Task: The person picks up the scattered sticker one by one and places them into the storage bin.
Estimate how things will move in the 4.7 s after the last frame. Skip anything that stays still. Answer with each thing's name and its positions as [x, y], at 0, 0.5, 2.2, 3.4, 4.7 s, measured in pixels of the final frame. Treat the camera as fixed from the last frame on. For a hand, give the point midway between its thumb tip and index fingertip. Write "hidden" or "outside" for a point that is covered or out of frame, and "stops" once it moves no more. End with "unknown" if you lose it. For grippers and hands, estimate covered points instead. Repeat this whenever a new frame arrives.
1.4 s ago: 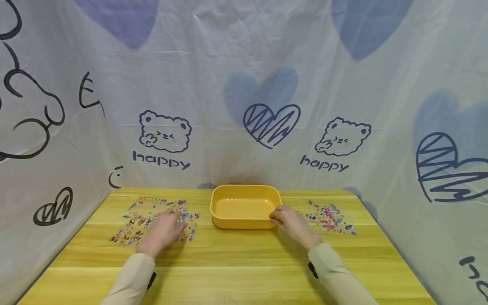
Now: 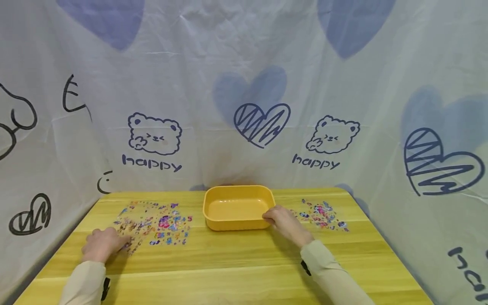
clear sheet of small brown and orange stickers: [129, 236] [130, 235] [128, 236] [161, 203] [223, 190]
left hand: [129, 235] [127, 238] [122, 228] [147, 198] [207, 189]

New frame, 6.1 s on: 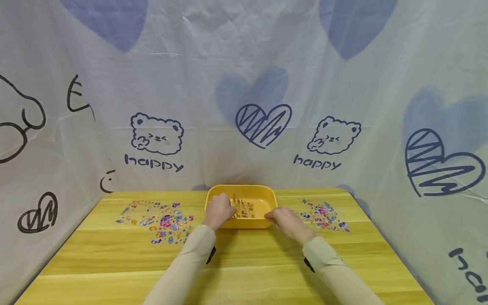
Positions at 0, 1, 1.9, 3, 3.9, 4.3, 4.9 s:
clear sheet of small brown and orange stickers: [241, 208] [253, 209] stops
left hand: [229, 207] [237, 207] [225, 205] [197, 209] [161, 217] [143, 218] [134, 219]

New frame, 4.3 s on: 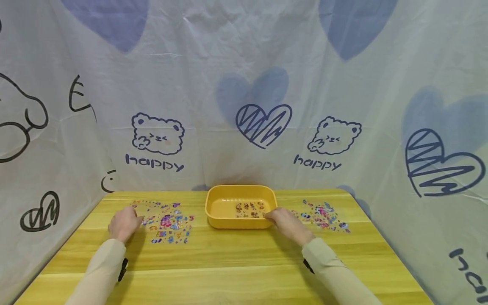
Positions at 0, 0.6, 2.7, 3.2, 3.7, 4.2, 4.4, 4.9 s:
clear sheet with sparse colorful stickers: [144, 211] [141, 212] hidden [153, 195] [175, 185] [192, 181] [199, 183] [216, 191]

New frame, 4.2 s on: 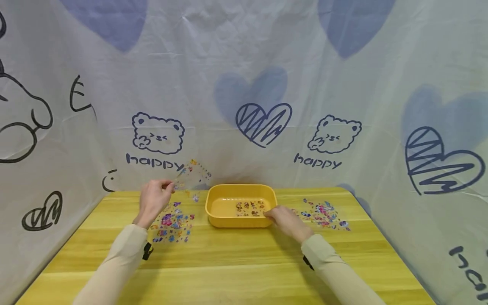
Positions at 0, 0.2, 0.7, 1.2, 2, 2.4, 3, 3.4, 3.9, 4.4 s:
clear sheet with sparse colorful stickers: [192, 180] [199, 182] [216, 190] [230, 199] [238, 208] [241, 208] stops
left hand: [176, 184] [183, 184] [200, 191] [215, 201] [223, 206] [227, 207] [226, 204] [218, 203] [212, 202] [203, 200]

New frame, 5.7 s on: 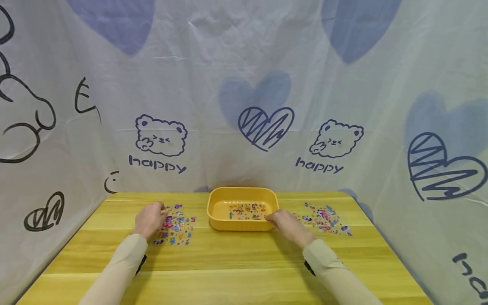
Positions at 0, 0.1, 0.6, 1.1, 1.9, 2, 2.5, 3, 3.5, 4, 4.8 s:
clear sheet of pink and purple cartoon stickers: [170, 217] [170, 217] [170, 217] [166, 217] [167, 213] [167, 213] [165, 215] [165, 213] [165, 209] [168, 195] [183, 186]
left hand: [168, 209] [165, 209] [162, 209] [157, 215] [157, 216] [157, 216] [155, 217] [149, 215] [150, 205] [153, 194] [168, 186]

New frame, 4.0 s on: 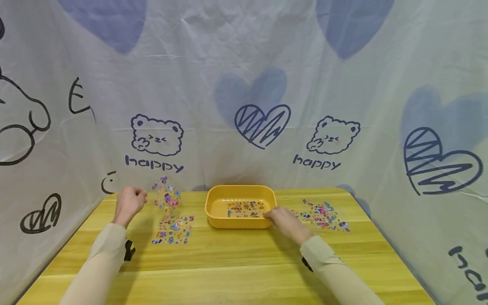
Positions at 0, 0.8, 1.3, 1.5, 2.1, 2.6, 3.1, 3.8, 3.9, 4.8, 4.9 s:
clear sheet of pink and purple cartoon stickers: [165, 195] [180, 185] [200, 186] [209, 189] [225, 199] [231, 204] [234, 208] stops
left hand: [150, 194] [165, 185] [185, 187] [193, 189] [212, 195] [216, 200] [219, 207] [216, 205] [215, 205] [210, 204] [209, 203]

